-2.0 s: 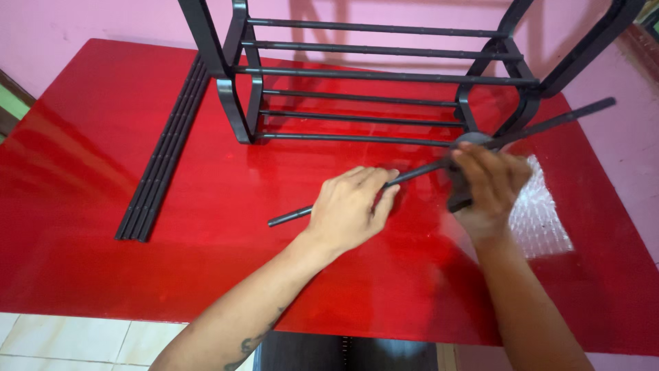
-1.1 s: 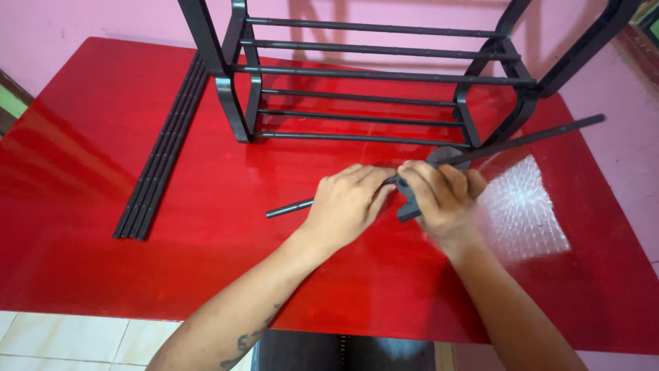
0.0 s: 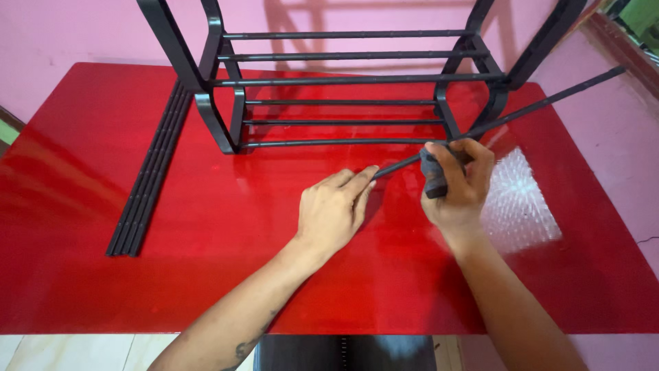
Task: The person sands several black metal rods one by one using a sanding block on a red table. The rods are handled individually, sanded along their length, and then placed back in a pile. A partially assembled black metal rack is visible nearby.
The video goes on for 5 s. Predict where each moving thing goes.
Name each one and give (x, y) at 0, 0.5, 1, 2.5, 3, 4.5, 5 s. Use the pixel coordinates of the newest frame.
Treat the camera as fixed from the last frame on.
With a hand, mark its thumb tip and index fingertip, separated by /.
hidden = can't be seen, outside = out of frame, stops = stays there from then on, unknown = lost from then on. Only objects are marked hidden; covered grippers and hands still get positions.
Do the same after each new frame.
black metal rod: (468, 135) (471, 123) (470, 119) (461, 131) (457, 128) (478, 146) (491, 154)
dark grey sanding block: (439, 171) (440, 172) (431, 171) (432, 180) (425, 181) (422, 185) (465, 172)
left hand: (370, 184)/(375, 168) (376, 183)/(381, 167) (378, 192)/(384, 179) (376, 200)/(384, 173) (371, 198)/(380, 175) (381, 199)/(386, 194) (391, 206)/(394, 203)
right hand: (431, 163)/(431, 144) (444, 153)/(460, 143) (438, 159)/(447, 146) (438, 157)/(442, 145) (427, 165)/(431, 153) (390, 190)/(391, 188) (447, 169)/(448, 161)

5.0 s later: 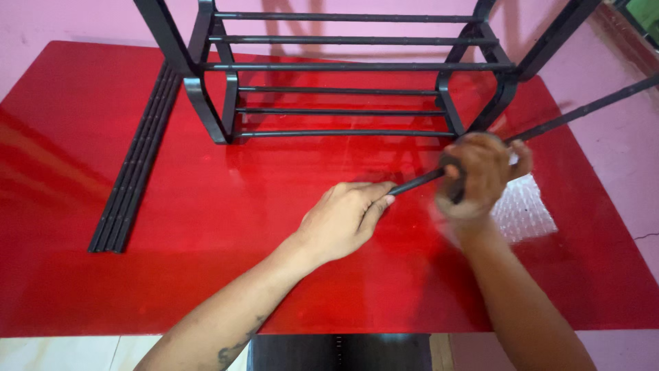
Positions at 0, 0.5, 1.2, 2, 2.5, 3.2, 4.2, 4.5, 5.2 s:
black metal rod: (494, 146) (490, 154) (470, 161) (445, 166) (410, 166) (337, 189) (539, 127) (545, 171) (350, 164)
dark grey sanding block: (465, 165) (448, 170) (413, 183) (407, 187) (487, 158) (478, 160) (487, 153) (596, 105) (407, 155)
left hand: (389, 199)/(392, 196) (377, 199)/(379, 207) (382, 198)/(374, 197) (379, 202)/(376, 181) (367, 184)/(348, 174) (376, 187)/(358, 178) (438, 186)/(435, 152) (399, 173)/(414, 135) (317, 170)/(302, 149)
right hand: (448, 162)/(449, 153) (419, 178)/(419, 168) (383, 186)/(391, 172) (378, 183)/(388, 172) (476, 140)/(475, 147) (467, 138)/(465, 145) (526, 119)/(521, 98) (590, 74)/(584, 67) (392, 176)/(381, 139)

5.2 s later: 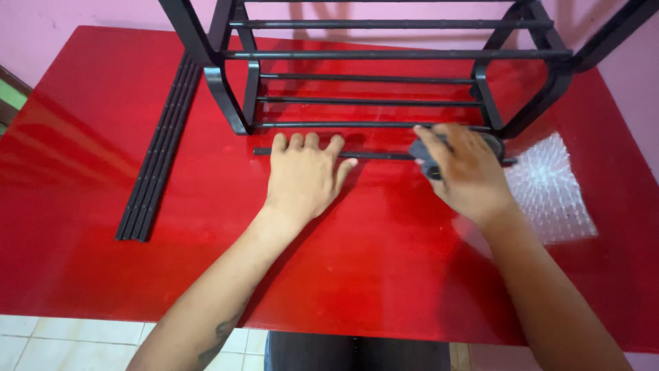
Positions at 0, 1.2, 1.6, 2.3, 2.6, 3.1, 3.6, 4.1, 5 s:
black metal rod: (384, 157) (390, 170) (344, 159) (350, 162) (350, 162) (347, 160) (361, 165) (362, 174) (365, 186)
dark grey sanding block: (448, 150) (406, 169) (463, 137) (481, 134) (448, 147) (510, 146) (520, 138) (485, 149) (506, 145)
left hand: (349, 163)/(333, 139) (378, 173)/(361, 161) (366, 158)/(351, 157) (372, 160)/(356, 160) (372, 159)/(354, 162) (375, 162)/(355, 159) (379, 165)/(355, 169) (384, 174)/(363, 176) (375, 180)/(337, 203)
right hand: (429, 172)/(420, 131) (400, 169)/(403, 155) (459, 142)/(457, 120) (477, 132)/(479, 116) (449, 144)/(445, 125) (518, 113)/(504, 124) (537, 116)/(528, 126) (483, 139)/(488, 144) (504, 142)/(516, 134)

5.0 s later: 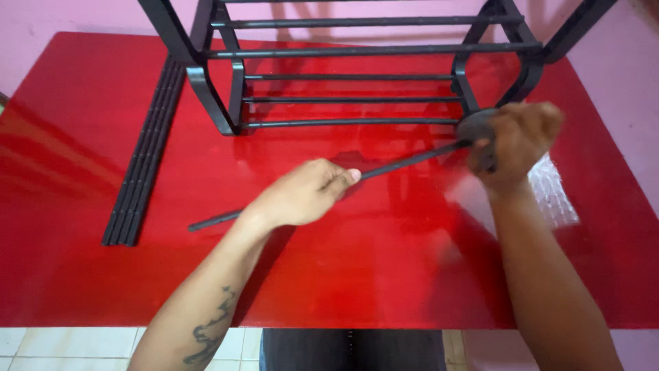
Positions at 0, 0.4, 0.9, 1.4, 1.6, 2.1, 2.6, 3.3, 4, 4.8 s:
black metal rod: (350, 179) (353, 179) (371, 178) (345, 157) (342, 156) (348, 156) (353, 161) (370, 163) (365, 156) (372, 172)
dark grey sanding block: (482, 135) (485, 136) (446, 156) (478, 139) (441, 146) (485, 135) (478, 132) (431, 150) (442, 141) (408, 164)
left hand: (359, 173)/(324, 197) (364, 174)/(329, 198) (375, 176)/(353, 200) (370, 161)/(343, 158) (379, 159)/(353, 157) (370, 159)/(342, 159) (360, 162)/(335, 169) (389, 161)/(364, 167) (376, 160)/(357, 160) (383, 174)/(363, 173)
right hand: (480, 133)/(491, 124) (488, 134)/(496, 126) (442, 155)/(453, 155) (483, 121)/(489, 127) (449, 128)/(451, 127) (488, 121)/(495, 125) (479, 119)/(487, 119) (429, 143)/(438, 139) (436, 128)/(449, 127) (398, 157)/(413, 146)

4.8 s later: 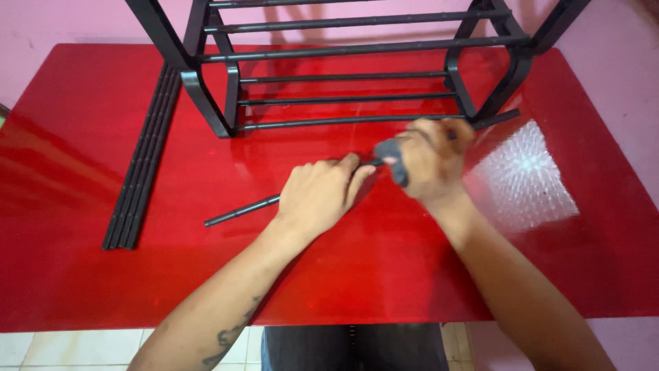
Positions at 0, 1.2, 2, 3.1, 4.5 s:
black metal rod: (362, 168) (340, 154) (347, 151) (345, 160) (356, 153)
dark grey sanding block: (397, 159) (407, 133) (417, 128) (431, 122) (432, 123)
left hand: (373, 169)/(354, 170) (350, 153)/(336, 152) (350, 154)/(341, 149) (356, 160)/(337, 166) (350, 168)/(356, 141)
right hand: (387, 152)/(401, 140) (418, 134)/(410, 109) (426, 133)/(422, 108) (434, 124)/(438, 103) (436, 124)/(435, 99)

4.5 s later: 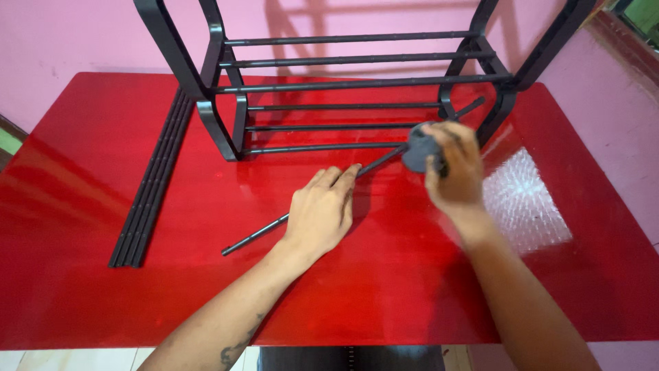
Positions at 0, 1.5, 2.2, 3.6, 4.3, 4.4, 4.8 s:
black metal rod: (354, 176) (354, 178) (365, 173) (416, 143) (405, 146) (405, 148) (402, 161)
dark grey sanding block: (424, 149) (397, 166) (408, 155) (395, 178) (408, 166) (406, 170) (414, 169)
left hand: (349, 190)/(355, 165) (352, 184)/(343, 180) (357, 189)/(351, 181) (355, 197)/(361, 168) (347, 187)/(351, 172) (351, 189)/(355, 169) (353, 193)/(356, 177)
right hand: (428, 151)/(427, 128) (406, 166)/(394, 152) (406, 164)/(398, 158) (406, 164)/(400, 148) (418, 157)/(410, 133) (416, 158)/(411, 133) (416, 161)/(417, 143)

